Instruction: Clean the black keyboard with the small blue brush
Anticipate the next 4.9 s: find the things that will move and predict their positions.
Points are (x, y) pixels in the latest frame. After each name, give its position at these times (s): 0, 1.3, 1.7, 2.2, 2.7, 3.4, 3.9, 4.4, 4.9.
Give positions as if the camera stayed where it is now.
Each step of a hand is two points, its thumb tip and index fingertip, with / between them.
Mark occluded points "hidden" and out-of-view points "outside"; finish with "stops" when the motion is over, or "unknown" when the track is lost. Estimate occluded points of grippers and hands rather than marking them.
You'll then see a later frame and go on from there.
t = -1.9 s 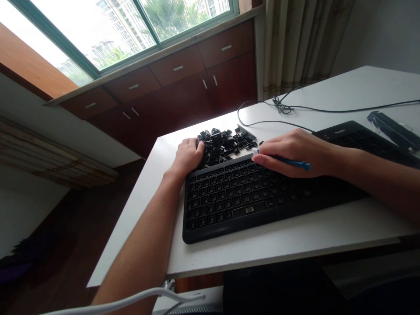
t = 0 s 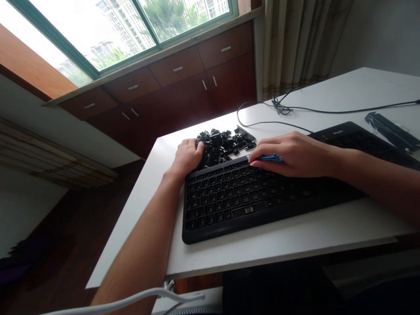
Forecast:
small blue brush: (266, 158) (270, 156) (269, 156) (269, 160) (269, 163) (271, 165) stops
right hand: (259, 167)/(252, 163) (259, 164)/(259, 166) (258, 164)/(261, 166) (258, 169)/(258, 169) (258, 171)/(259, 171) stops

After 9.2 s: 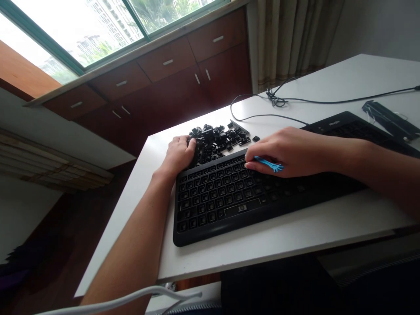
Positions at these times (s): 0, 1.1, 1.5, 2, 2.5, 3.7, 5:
small blue brush: (264, 162) (263, 162) (264, 162) (271, 136) (266, 146) (271, 144) (263, 156)
right hand: (255, 167)/(254, 167) (254, 167)/(254, 167) (252, 167)/(255, 166) (251, 140)/(255, 163) (250, 153)/(255, 164) (254, 150)/(247, 152) (254, 162)/(254, 168)

